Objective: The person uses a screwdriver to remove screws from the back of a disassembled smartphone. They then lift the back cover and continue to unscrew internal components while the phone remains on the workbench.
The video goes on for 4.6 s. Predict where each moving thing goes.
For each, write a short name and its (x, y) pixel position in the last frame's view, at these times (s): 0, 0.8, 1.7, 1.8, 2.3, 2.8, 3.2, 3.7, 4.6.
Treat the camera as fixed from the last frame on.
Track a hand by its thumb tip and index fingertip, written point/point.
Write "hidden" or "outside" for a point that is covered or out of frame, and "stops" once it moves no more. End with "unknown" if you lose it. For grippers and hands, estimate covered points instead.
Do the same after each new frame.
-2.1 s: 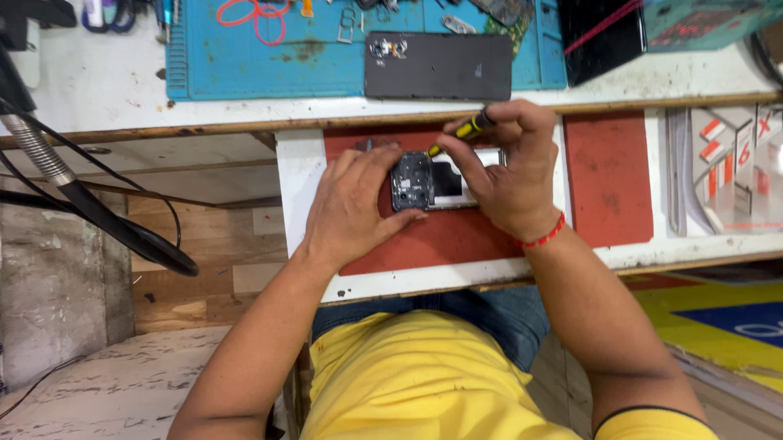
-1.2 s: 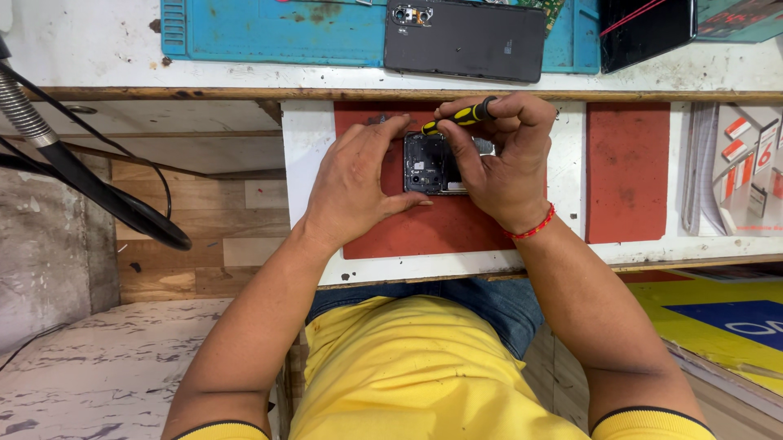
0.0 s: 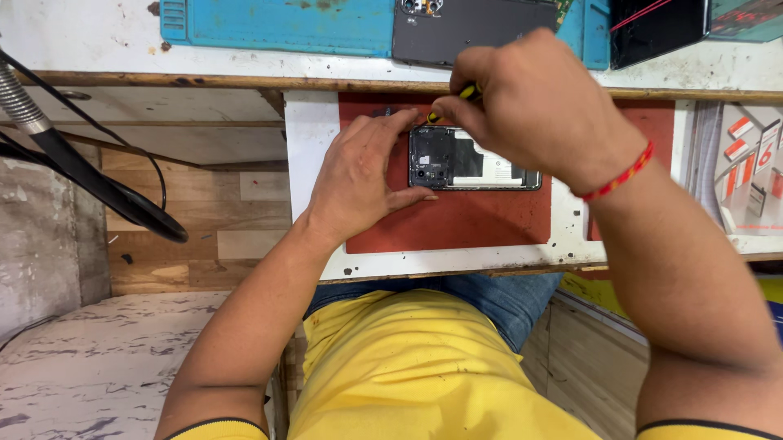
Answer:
yellow and black screwdriver: (453, 104) hidden (432, 131) (432, 130) (431, 127) (430, 125) (431, 125) (439, 128) (442, 126)
left hand: (431, 201)/(415, 111) (429, 199)/(417, 108) (422, 212)/(417, 86) (420, 215)/(417, 97) (420, 171)/(408, 141) (417, 168)/(408, 139) (416, 166)/(408, 138) (416, 165)/(407, 149) (417, 161)/(413, 136)
right hand: (440, 108)/(464, 93) (436, 119)/(457, 104) (433, 136)/(441, 103) (438, 133)/(430, 125) (429, 127)/(429, 119) (432, 135)/(425, 114) (435, 137)/(426, 107) (434, 142)/(428, 118) (436, 137)/(431, 115)

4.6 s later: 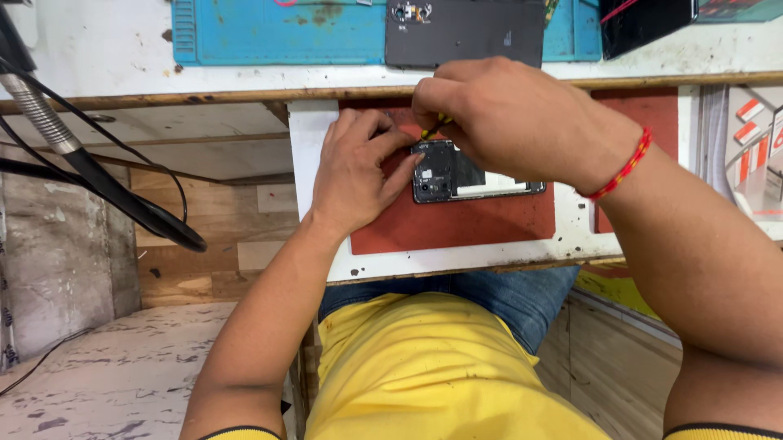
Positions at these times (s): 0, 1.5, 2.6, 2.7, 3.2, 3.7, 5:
yellow and black screwdriver: (437, 126) (546, 109) (545, 106) (544, 109) (513, 164) (496, 164) (457, 159)
left hand: (418, 162)/(413, 138) (405, 158)/(393, 145) unknown
right hand: (431, 137)/(426, 116) (544, 115)/(572, 118) (548, 112)/(575, 112) (547, 115)/(575, 114) (513, 160)/(536, 157) (489, 166)/(510, 156) (468, 159)/(466, 136)

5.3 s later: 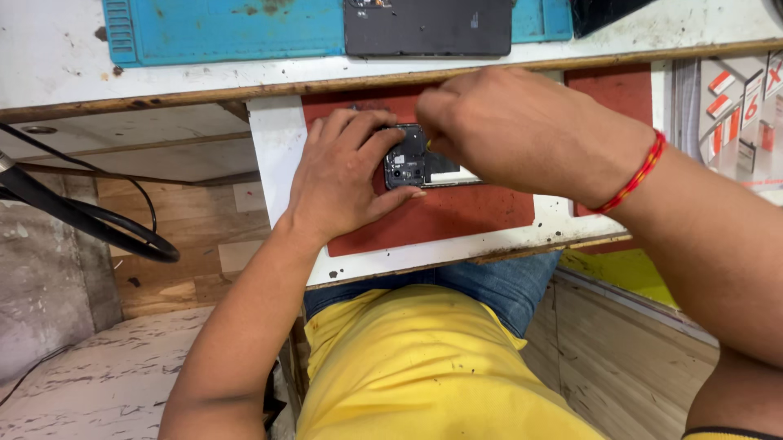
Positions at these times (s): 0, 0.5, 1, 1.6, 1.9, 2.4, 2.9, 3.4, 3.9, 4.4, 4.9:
yellow and black screwdriver: (431, 142) (432, 143) (428, 143) (532, 127) (529, 130) (528, 127) (544, 121) (450, 124) (434, 132) (409, 137) (409, 129)
left hand: (413, 199)/(398, 139) (413, 202)/(399, 141) (413, 202)/(399, 141) (417, 159)/(410, 159) (413, 157)/(414, 158) (421, 151)/(416, 143) unknown
right hand: (443, 149)/(456, 124) (434, 146)/(442, 116) (439, 145)/(442, 123) (535, 125)/(556, 118) (535, 131)/(559, 126) (536, 127)/(561, 123) (556, 118)/(595, 108) (446, 125)/(501, 104) (426, 136)/(468, 118) (394, 143)/(419, 121) (401, 139)/(430, 120)

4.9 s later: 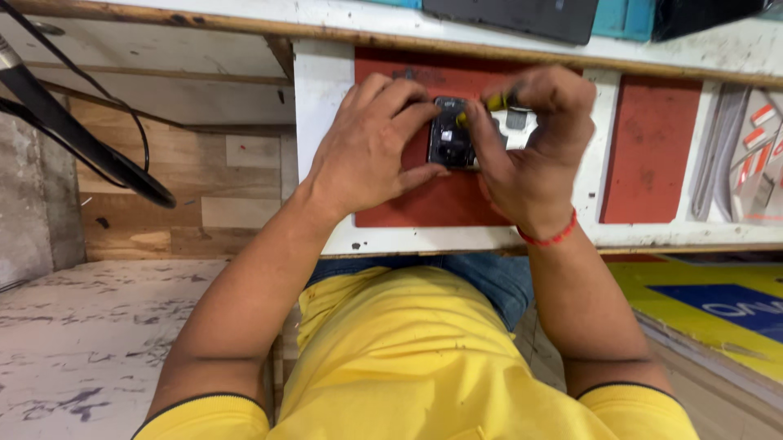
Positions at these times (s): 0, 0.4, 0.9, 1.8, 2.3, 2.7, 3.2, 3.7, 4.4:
yellow and black screwdriver: (485, 106) (496, 114) (468, 114) (495, 99) (588, 118) stops
left hand: (439, 173)/(438, 111) (442, 175)/(441, 111) (437, 169)/(443, 97) (444, 166)/(439, 112) (447, 130)/(445, 127) (444, 125)/(446, 125) (458, 127)/(454, 115) (441, 125)/(439, 124) (434, 119)/(438, 121)
right hand: (469, 116)/(517, 101) (492, 120)/(513, 82) (475, 125)/(491, 99) (501, 115)/(516, 97) (601, 122)/(611, 122) (594, 129)/(605, 134) stops

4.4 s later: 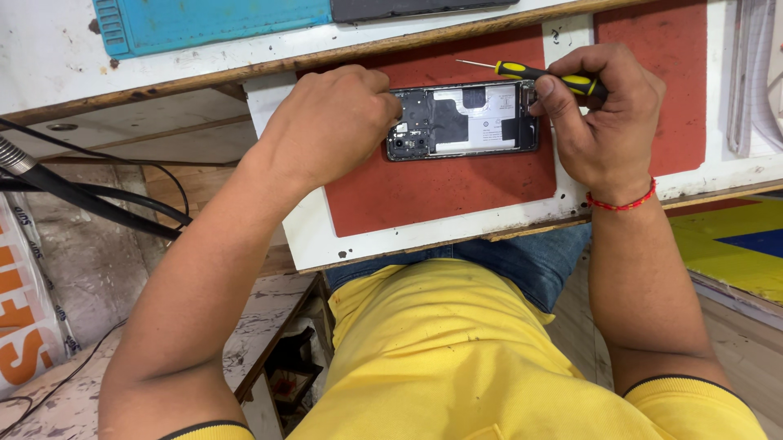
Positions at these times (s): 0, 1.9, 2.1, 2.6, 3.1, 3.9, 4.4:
yellow and black screwdriver: (532, 73) (523, 71) (530, 76) (478, 153) (472, 148) (413, 132) (419, 118)
left hand: (373, 117)/(379, 117) (333, 5)/outside (377, 85)/(359, 79) (393, 165)/(376, 116) (395, 167)/(377, 117) (383, 163)/(370, 116) (381, 158)/(370, 121)
right hand: (547, 77)/(561, 80) (538, 72)/(555, 76) (540, 84)/(564, 79) (482, 155)/(501, 154) (473, 153)/(493, 150) (422, 142)/(433, 115) (428, 129)/(446, 97)

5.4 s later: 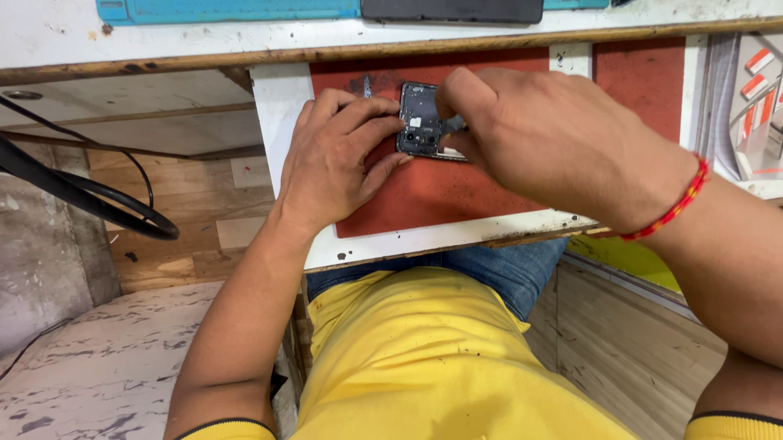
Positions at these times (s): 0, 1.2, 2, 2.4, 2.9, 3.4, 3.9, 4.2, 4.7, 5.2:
yellow and black screwdriver: (450, 125) (529, 133) (529, 133) (526, 134) (527, 133) (526, 134) (468, 71) (441, 100) (437, 106) (436, 115)
left hand: (405, 161)/(397, 125) (411, 150)/(412, 151) (419, 155)/(415, 152) (422, 152)/(416, 150) (423, 147)/(414, 142) (410, 118)/(400, 112) (395, 157)/(383, 134) stops
right hand: (455, 149)/(467, 107) (531, 140)/(563, 136) (528, 140)/(561, 142) (528, 141)/(560, 139) (527, 140)/(560, 142) (528, 140)/(563, 138) (467, 67)/(510, 10) (430, 108)/(484, 80) (427, 113)/(473, 94) (428, 117)/(475, 107)

